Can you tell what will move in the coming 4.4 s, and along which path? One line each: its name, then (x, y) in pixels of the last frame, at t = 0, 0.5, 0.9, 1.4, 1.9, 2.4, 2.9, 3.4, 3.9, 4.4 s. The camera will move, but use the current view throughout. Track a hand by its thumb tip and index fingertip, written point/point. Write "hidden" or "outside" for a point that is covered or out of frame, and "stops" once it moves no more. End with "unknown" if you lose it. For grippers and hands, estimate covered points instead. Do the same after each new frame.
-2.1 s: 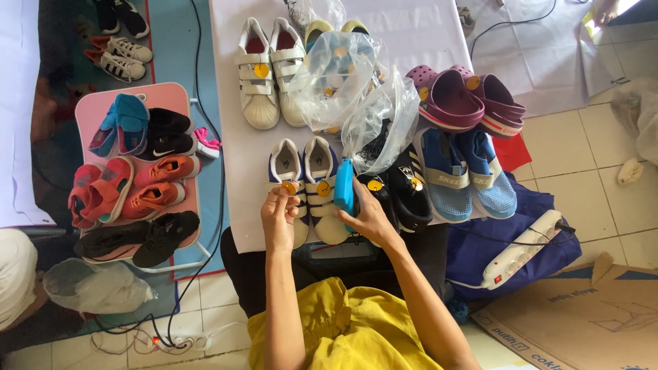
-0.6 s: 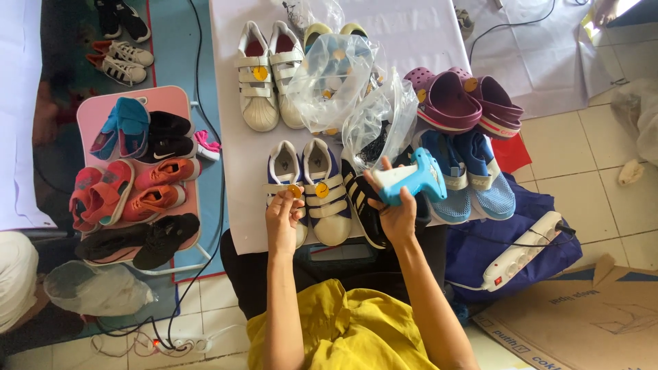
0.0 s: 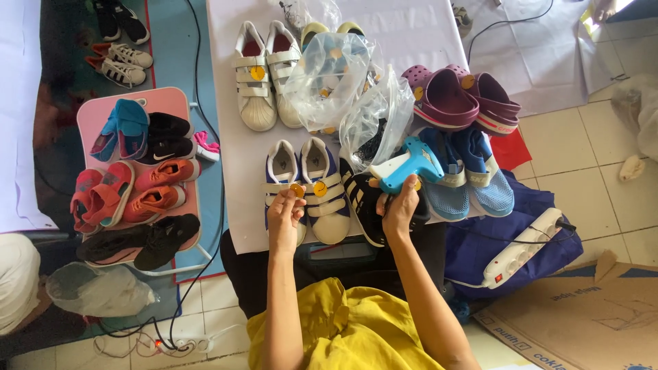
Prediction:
blue and white tagging gun: (407, 166) (415, 164) (412, 160) (409, 169) (419, 175) stops
round yellow tag: (297, 190) (296, 191) (276, 192) (283, 191) (320, 200) (339, 205) (346, 216) (331, 214) (296, 219) (282, 223)
left hand: (290, 189)/(297, 191) (288, 192)/(295, 192) (270, 190)/(278, 190) (276, 189)/(283, 190) (315, 198)/(317, 197) (334, 203)/(334, 203) (341, 210)/(344, 216) (326, 212)/(330, 213) (289, 218)/(294, 217) (277, 221)/(281, 221)
right hand: (422, 177)/(392, 177) (411, 179)/(424, 166) (414, 178)/(427, 163) (389, 183)/(388, 180) (366, 201)/(361, 200) (344, 208)/(344, 205) (343, 218)/(332, 197) (360, 197)/(350, 192) (371, 193)/(363, 187) (374, 190)/(368, 185)

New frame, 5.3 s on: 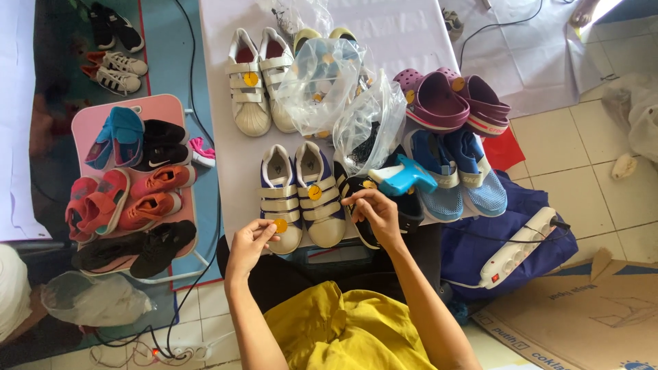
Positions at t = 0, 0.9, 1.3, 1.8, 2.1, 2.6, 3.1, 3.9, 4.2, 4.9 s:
round yellow tag: (280, 225) (280, 222) (282, 219) (308, 214) (337, 209) (337, 211) (338, 214) hidden hidden hidden
left hand: (275, 226)/(276, 224) (276, 222)/(279, 221) (277, 220)/(281, 220) (302, 214)/(303, 212) (332, 210)/(332, 208) (335, 211)/(335, 210) (336, 214)/(337, 211) (333, 214)/(335, 211) stops
right hand: (359, 199)/(354, 197) (345, 208)/(340, 205) (354, 199)/(343, 204) (354, 201)/(347, 212) (343, 207)/(342, 220) (342, 211)/(344, 225) stops

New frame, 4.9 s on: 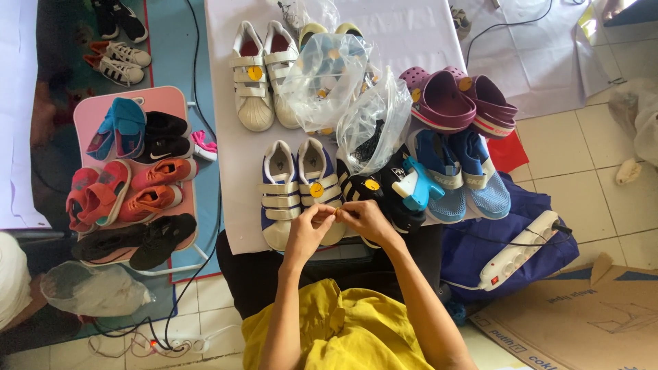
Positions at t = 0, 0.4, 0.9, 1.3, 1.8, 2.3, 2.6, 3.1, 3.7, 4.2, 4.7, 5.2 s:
right hand: (339, 210)/(344, 223) (337, 212)/(348, 228) (338, 214)/(344, 228) (339, 211)/(346, 226) (338, 210)/(344, 224) (340, 211)/(344, 223) (339, 210)/(346, 221) (335, 210)/(337, 217) (340, 218)/(335, 218) (337, 210)/(337, 205) stops

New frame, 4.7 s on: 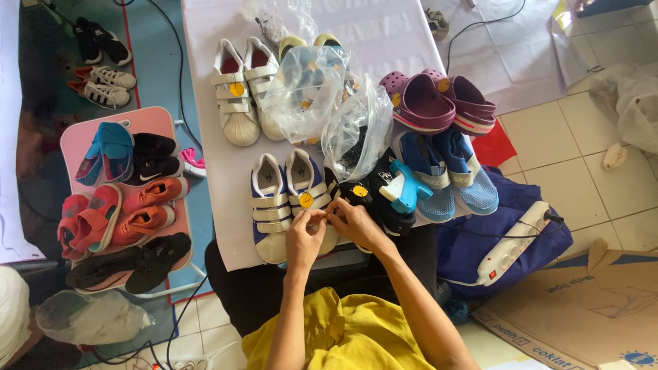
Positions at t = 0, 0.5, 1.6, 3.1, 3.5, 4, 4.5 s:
left hand: (324, 221)/(325, 216) (325, 220)/(326, 214) (326, 221)/(325, 218) (327, 229)/(313, 221) (330, 230)/(325, 226) (327, 230)/(330, 225) (331, 230)/(332, 227)
right hand: (331, 215)/(328, 210) (330, 214)/(327, 211) (328, 218)/(329, 216) (334, 223)/(327, 222) (335, 225)/(330, 224) (337, 221)/(332, 221) (338, 220)/(335, 220)

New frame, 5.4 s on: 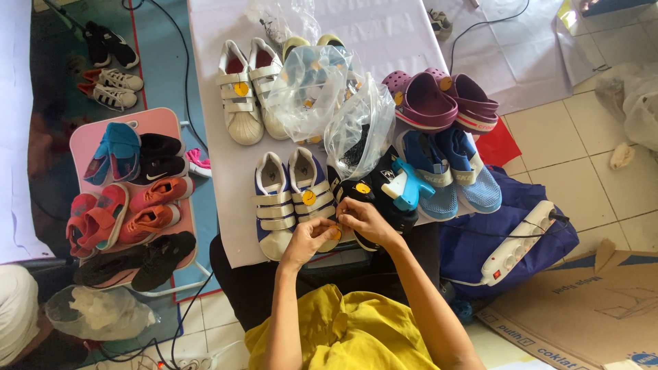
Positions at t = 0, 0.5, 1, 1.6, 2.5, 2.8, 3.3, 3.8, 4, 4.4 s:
round yellow tag: (335, 233) (336, 235) (336, 239) (340, 242) (341, 246) (344, 247) (345, 250) (312, 199) (280, 204) (317, 217)
thin tag string: hidden hidden (341, 225) (343, 227) (345, 231) (345, 231) (344, 230) (324, 207) (313, 211) (327, 208)
left hand: (339, 231)/(337, 226) (340, 231)/(340, 228) (343, 235)/(341, 231) (347, 242)/(344, 238) (347, 244)/(346, 239) (348, 245)/(347, 239) (349, 249)/(347, 239) (316, 202)/(312, 196) (286, 204)/(283, 200) (322, 217)/(320, 204)

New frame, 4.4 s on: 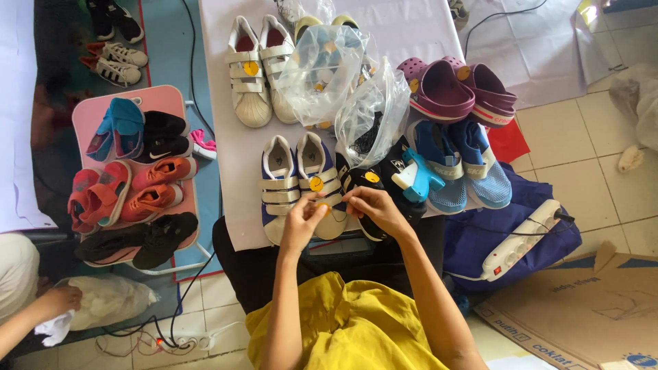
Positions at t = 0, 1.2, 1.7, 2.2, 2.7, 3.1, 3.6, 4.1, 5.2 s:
round yellow tag: (323, 208) (339, 210) (338, 211) (338, 207) (336, 208) (338, 207) (334, 211) hidden hidden
thin tag string: (333, 199) (332, 204) (321, 202) (318, 204) (317, 206) (317, 206) (318, 210) (317, 209) (345, 216)
left hand: (328, 208)/(327, 195) (312, 193)/(321, 200) (282, 191)/(294, 195) (275, 193)/(287, 194) (270, 193)/(282, 193) (272, 193)/(283, 193) (283, 191)/(296, 195) (292, 193)/(303, 196) (341, 224)/(320, 222)
right hand: (352, 200)/(344, 199) (346, 208)/(347, 207) (345, 210)/(346, 209) (346, 207)/(345, 205) (346, 205)/(344, 203) (350, 205)/(342, 203) (349, 209)/(338, 213) (357, 215)/(332, 210) (366, 211)/(357, 213)

